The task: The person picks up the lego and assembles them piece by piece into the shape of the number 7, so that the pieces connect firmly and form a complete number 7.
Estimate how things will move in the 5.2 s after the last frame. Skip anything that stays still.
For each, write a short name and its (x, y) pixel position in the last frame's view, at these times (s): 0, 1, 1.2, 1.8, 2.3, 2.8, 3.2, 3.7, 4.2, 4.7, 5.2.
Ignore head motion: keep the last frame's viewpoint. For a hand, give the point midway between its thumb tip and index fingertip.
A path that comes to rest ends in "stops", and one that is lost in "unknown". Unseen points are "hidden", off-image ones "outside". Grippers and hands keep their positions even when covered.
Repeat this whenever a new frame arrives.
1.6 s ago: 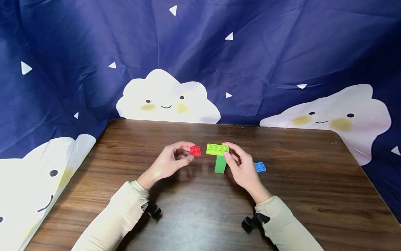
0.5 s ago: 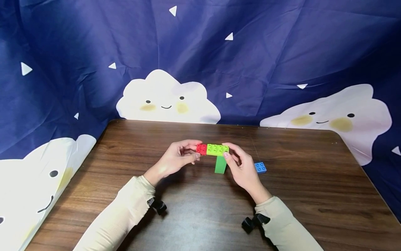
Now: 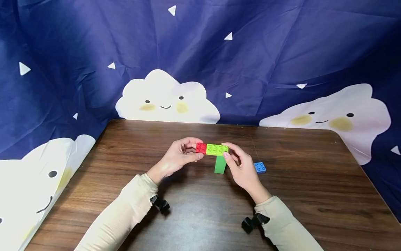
right hand: (228, 150) (228, 149) (228, 150) (228, 149) (228, 149) (228, 150) (228, 150) (228, 149) (241, 150) (257, 156) (263, 162)

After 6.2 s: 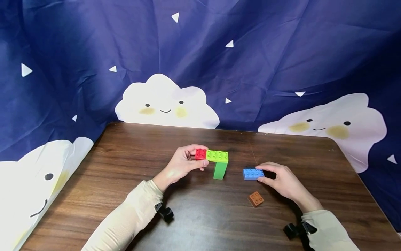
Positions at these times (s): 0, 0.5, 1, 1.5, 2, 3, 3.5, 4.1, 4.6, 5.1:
long blue lego brick: (254, 174) (254, 170) (255, 166) (253, 162) (244, 156) (231, 148) (222, 147) (213, 148) (204, 148) (202, 150)
right hand: (261, 173) (262, 171) (263, 167) (261, 163) (257, 158) (242, 151) (233, 151) (225, 150) (218, 150) (216, 151)

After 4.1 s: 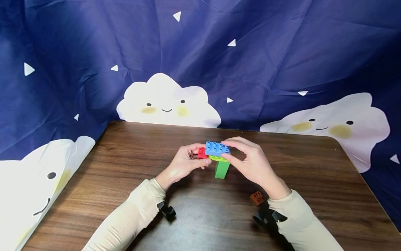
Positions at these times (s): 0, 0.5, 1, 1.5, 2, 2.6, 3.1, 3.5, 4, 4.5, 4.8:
long blue lego brick: (217, 149) (211, 149) (210, 150) (209, 151) stops
right hand: (227, 150) (220, 150) stops

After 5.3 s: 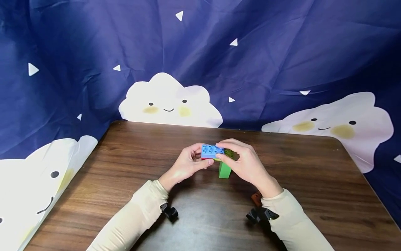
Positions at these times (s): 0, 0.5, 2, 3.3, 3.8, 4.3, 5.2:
small brown lego brick: (257, 199) (257, 199) (257, 199) (257, 199) (259, 198) (259, 187) (258, 172)
right hand: (221, 151) (225, 150) (262, 168) (263, 196) (263, 196) (265, 187) (263, 172)

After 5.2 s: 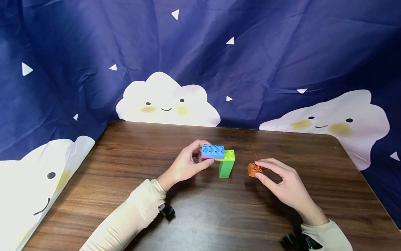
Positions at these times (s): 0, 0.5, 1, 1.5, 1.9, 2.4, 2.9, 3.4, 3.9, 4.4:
small brown lego brick: (255, 170) (250, 160) (241, 154) (234, 151) (231, 152) stops
right hand: (261, 170) (256, 161) (247, 154) (240, 151) (235, 151) (234, 151) (234, 153) (234, 151) (235, 149) (238, 147)

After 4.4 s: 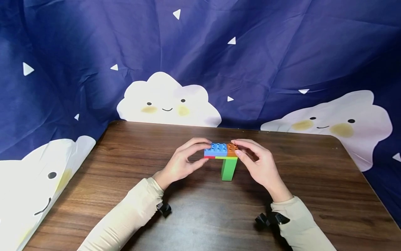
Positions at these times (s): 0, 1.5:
green lego column with lime top: (229, 165) (233, 183)
long blue lego brick: (216, 150) (219, 157)
small brown lego brick: (232, 150) (236, 159)
right hand: (239, 147) (244, 160)

